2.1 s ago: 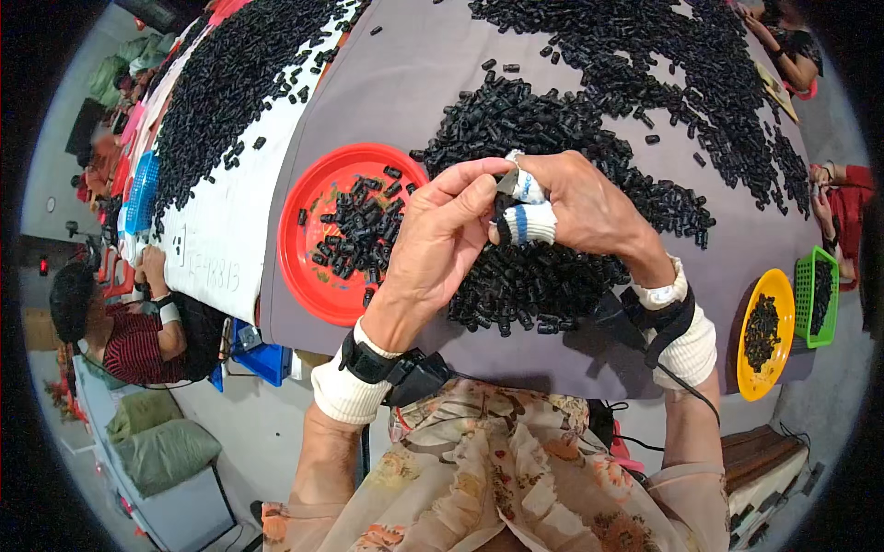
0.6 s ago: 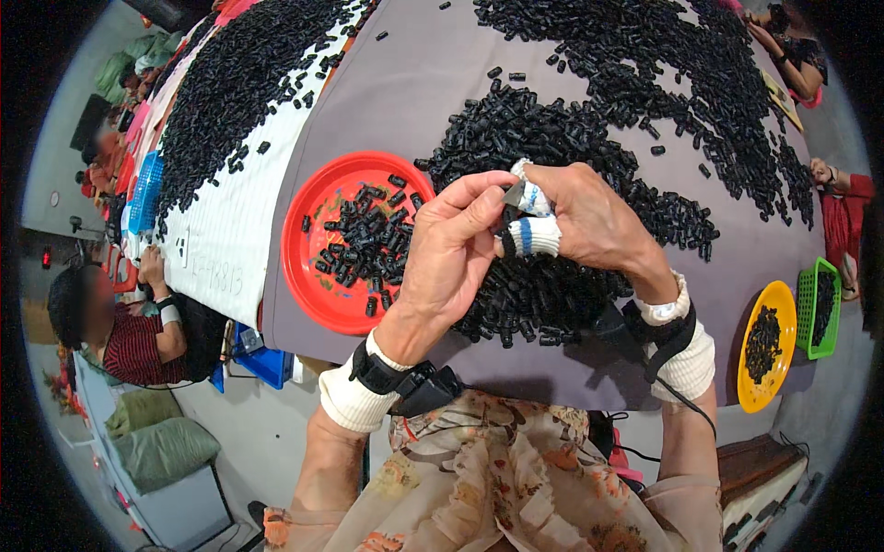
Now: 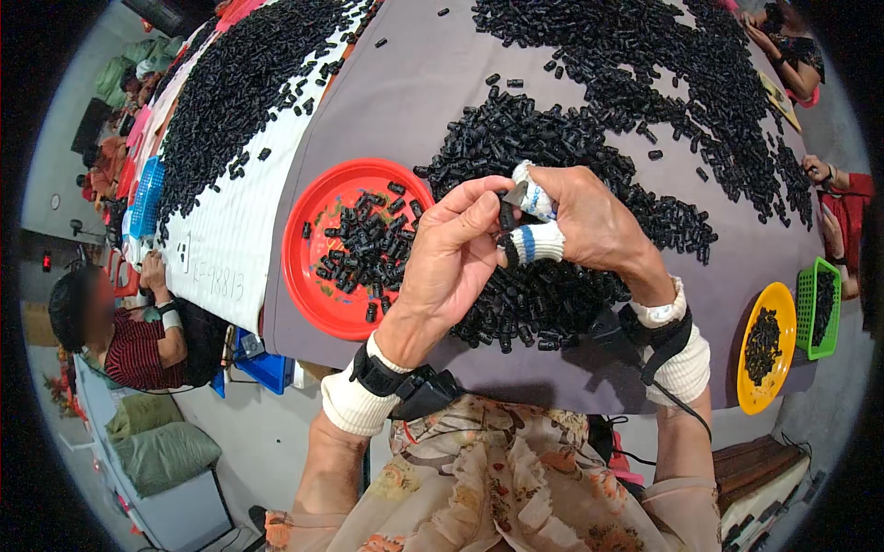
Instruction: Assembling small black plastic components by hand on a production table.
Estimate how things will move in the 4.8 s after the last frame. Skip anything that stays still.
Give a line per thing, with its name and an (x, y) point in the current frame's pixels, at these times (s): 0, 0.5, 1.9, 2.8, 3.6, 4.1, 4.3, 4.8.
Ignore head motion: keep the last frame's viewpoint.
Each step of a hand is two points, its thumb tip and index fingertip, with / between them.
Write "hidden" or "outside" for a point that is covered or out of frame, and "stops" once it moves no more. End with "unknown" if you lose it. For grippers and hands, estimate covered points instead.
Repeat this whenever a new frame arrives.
small blade with cloth-wrapped handle: (528, 197) (529, 203) (529, 196) (523, 199) (527, 193) (522, 185) (519, 185) (507, 196)
small black plastic cylinder: (506, 218) (510, 222) (509, 216) (502, 216) (502, 210) (481, 202) (484, 207) (490, 217)
left hand: (483, 195)/(504, 179) (491, 198)/(511, 182) (498, 185)/(514, 175) (494, 186)/(505, 175) (475, 201)/(480, 176) (459, 197)/(474, 168) (460, 203)/(477, 178) (470, 207)/(485, 181)
right hand: (500, 250)/(528, 211) (504, 247)/(538, 214) (503, 234)/(529, 207) (501, 236)/(534, 208) (497, 238)/(495, 184) (480, 235)/(497, 180) (482, 244)/(508, 192) (488, 249)/(518, 203)

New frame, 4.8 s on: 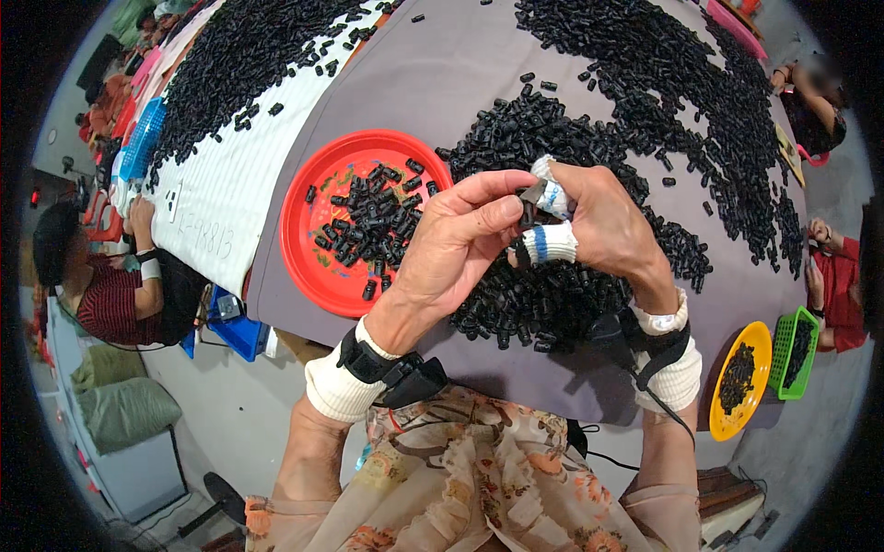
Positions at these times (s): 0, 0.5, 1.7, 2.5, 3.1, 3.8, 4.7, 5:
small blade with cloth-wrapped handle: (544, 196) (545, 202) (556, 204) (578, 208) (570, 214) (547, 208) (535, 214) (541, 215)
small black plastic cylinder: (526, 214) (526, 219) (529, 216) (524, 212) (522, 218) (515, 220) stops
left hand: (510, 200)/(526, 177) (512, 194)/(531, 180) (508, 196)/(527, 181) (501, 198)/(520, 184) (505, 203)/(512, 171) (509, 212)/(512, 181) (502, 227)/(514, 187) (502, 223)/(513, 189)
right hand: (519, 245)/(551, 205) (517, 247)/(547, 213) (521, 249)/(541, 222) (530, 246)/(544, 179) (521, 250)/(523, 184) (519, 237)/(521, 190) (514, 238)/(516, 201) (517, 240)/(516, 199)

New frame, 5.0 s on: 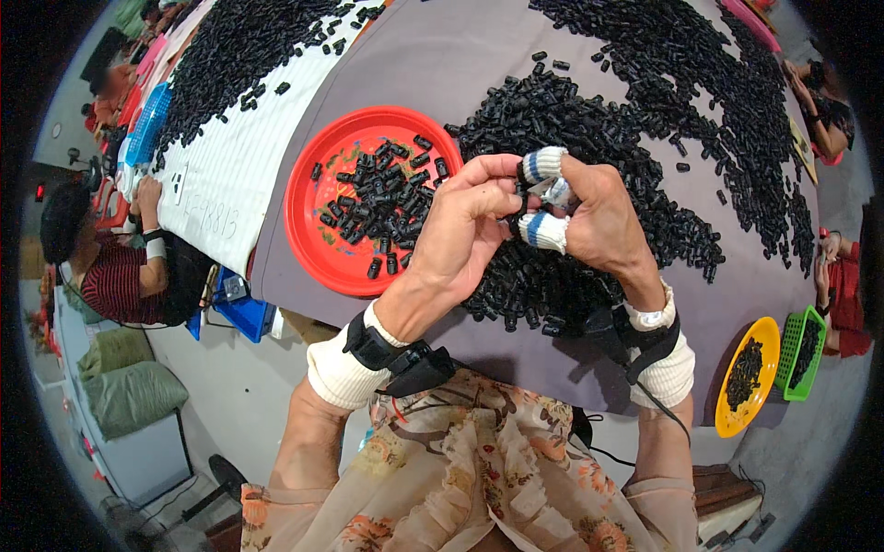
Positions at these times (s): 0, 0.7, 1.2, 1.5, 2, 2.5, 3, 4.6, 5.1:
small blade with cloth-wrapped handle: (552, 192) (561, 196) (564, 192) (695, 114) (739, 145) (691, 172) (604, 155) (588, 181) (592, 184)
small black plastic cylinder: hidden hidden hidden hidden hidden hidden hidden (522, 180) (552, 188)
left hand: (512, 199)/(523, 164) (509, 200)/(524, 173) (453, 181)/(463, 162) (363, 169)/(361, 157) (510, 195)/(513, 187) (543, 242)/(540, 226) (547, 253)/(542, 240) (504, 172)/(524, 155) (533, 181)/(542, 165)
right hand: (527, 217)/(526, 175) (533, 221)/(532, 180) (531, 207)/(542, 178) (696, 131)/(674, 117) (730, 156)/(713, 144) (677, 193)/(664, 181) (589, 185)/(585, 172) (553, 207)/(564, 183) (554, 212)/(572, 186)

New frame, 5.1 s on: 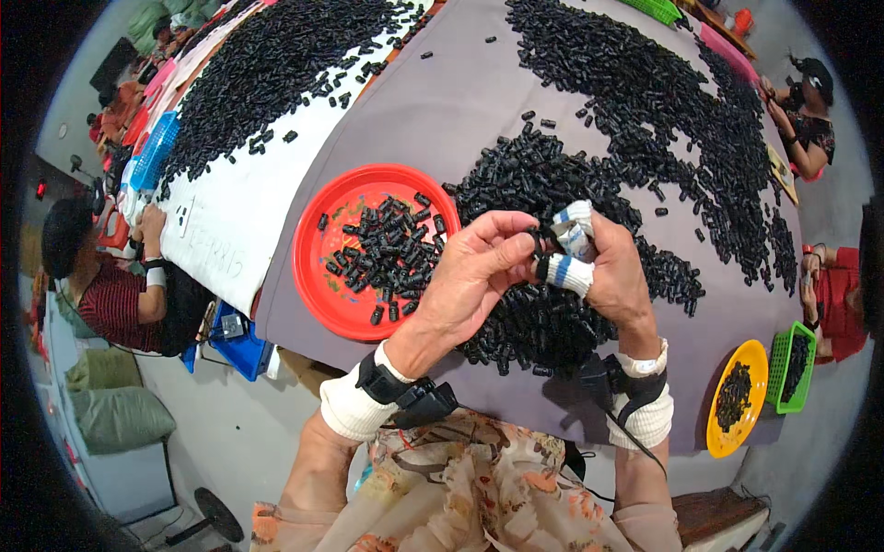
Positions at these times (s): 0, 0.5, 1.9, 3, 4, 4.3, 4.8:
small blade with cloth-wrapped handle: (572, 237) (577, 235) (600, 241) (604, 230) (583, 241) stops
small black plastic cylinder: (537, 243) (540, 239) (563, 244) hidden hidden hidden hidden
small black plastic cylinder: hidden hidden (543, 279) (553, 240) (557, 247) (553, 252) (547, 241)
left hand: (521, 237)/(529, 222) (521, 233)/(536, 212) (537, 241)/(559, 226) (538, 232)/(556, 216) (541, 237)/(546, 225) (541, 241)/(549, 230) (532, 233)/(550, 214)
right hand: (540, 264)/(555, 240) (545, 261)/(563, 243) (560, 267)/(563, 220) (578, 246)/(579, 223) (555, 267)/(567, 233) (561, 261)/(574, 228) (553, 272)/(575, 237)

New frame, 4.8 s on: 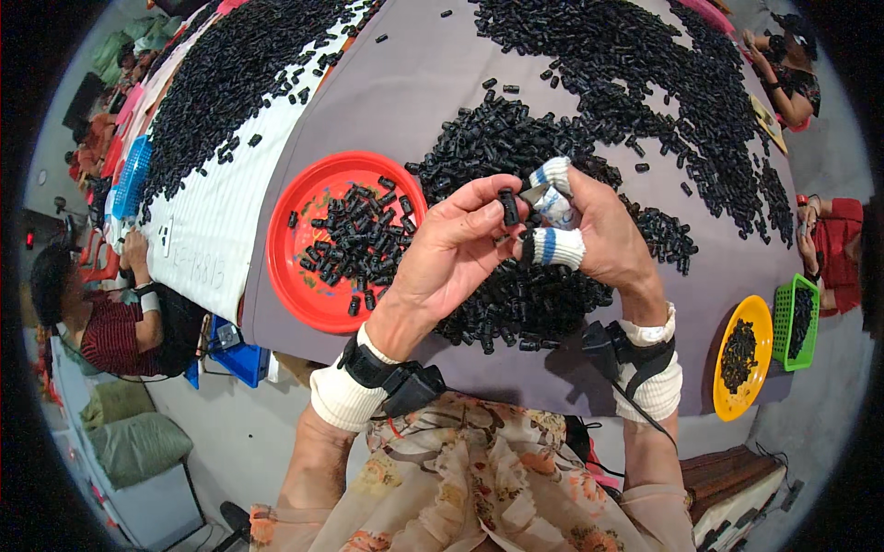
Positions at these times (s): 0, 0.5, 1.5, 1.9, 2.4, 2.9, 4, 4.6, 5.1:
small blade with cloth-wrapped handle: (548, 203) (536, 207) (559, 199) (550, 205) (533, 209) (522, 217) (527, 216) (525, 226) (526, 211)
small black plastic cylinder: (508, 208) (508, 220) (519, 205) (510, 213) (503, 223) (503, 232) (506, 234) (505, 240) (497, 225)
left hand: (491, 202)/(510, 180) (493, 206)/(515, 184) (500, 192)/(516, 179) (488, 204)/(506, 188) (484, 212)/(503, 194) (484, 218)/(501, 198) (493, 213)/(508, 200) (495, 217)/(507, 202) (489, 221)/(498, 204)
right hand: (519, 241)/(541, 202) (513, 243)/(531, 215) (520, 231)/(525, 175) (511, 235)/(520, 182) (504, 248)/(520, 227) (500, 259)/(526, 230) (502, 258)/(528, 232) (500, 262)/(529, 238) (498, 252)/(520, 228)

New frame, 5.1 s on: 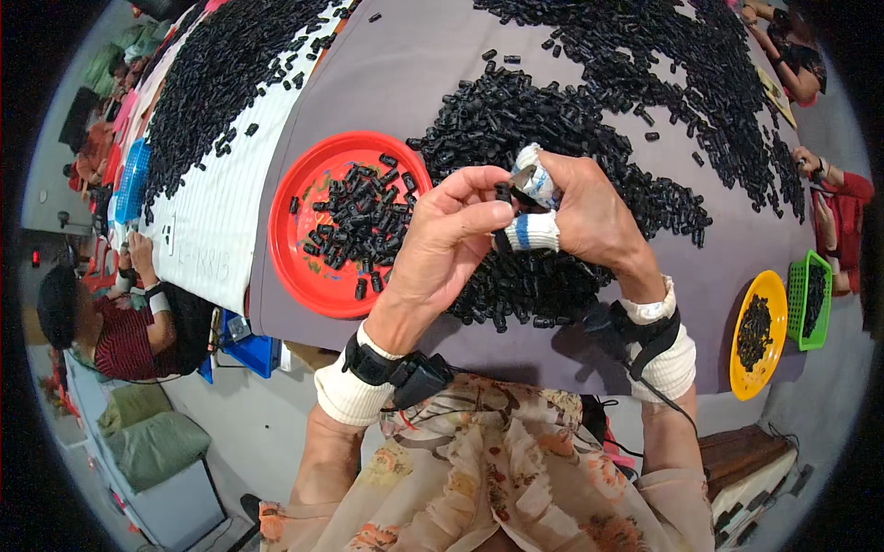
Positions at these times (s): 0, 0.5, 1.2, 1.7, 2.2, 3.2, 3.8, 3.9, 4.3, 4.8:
small blade with cloth-wrapped handle: (533, 182) (522, 175) (503, 193) (605, 125) (605, 164) (588, 170) (569, 177) (561, 177) (563, 171) (549, 187)
small black plastic cylinder: (503, 197) (492, 193) (470, 189) hidden hidden hidden hidden hidden hidden hidden
left hand: (494, 194)/(502, 175) (473, 184)/(487, 167) (453, 180)/(464, 165) (451, 222)/(450, 209) (540, 237)/(522, 228) (518, 232)/(522, 215) (507, 231)/(507, 220) (508, 234)/(506, 222) (505, 201)/(511, 187) (474, 186)/(491, 167)
right hand: (505, 227)/(527, 200) (494, 224)/(513, 194) (482, 226)/(500, 200) (586, 150)/(581, 146) (587, 186)/(587, 186) (571, 195)/(572, 183) (547, 202)/(554, 194) (543, 204)/(549, 195) (539, 204)/(544, 185) (514, 221)/(521, 168)

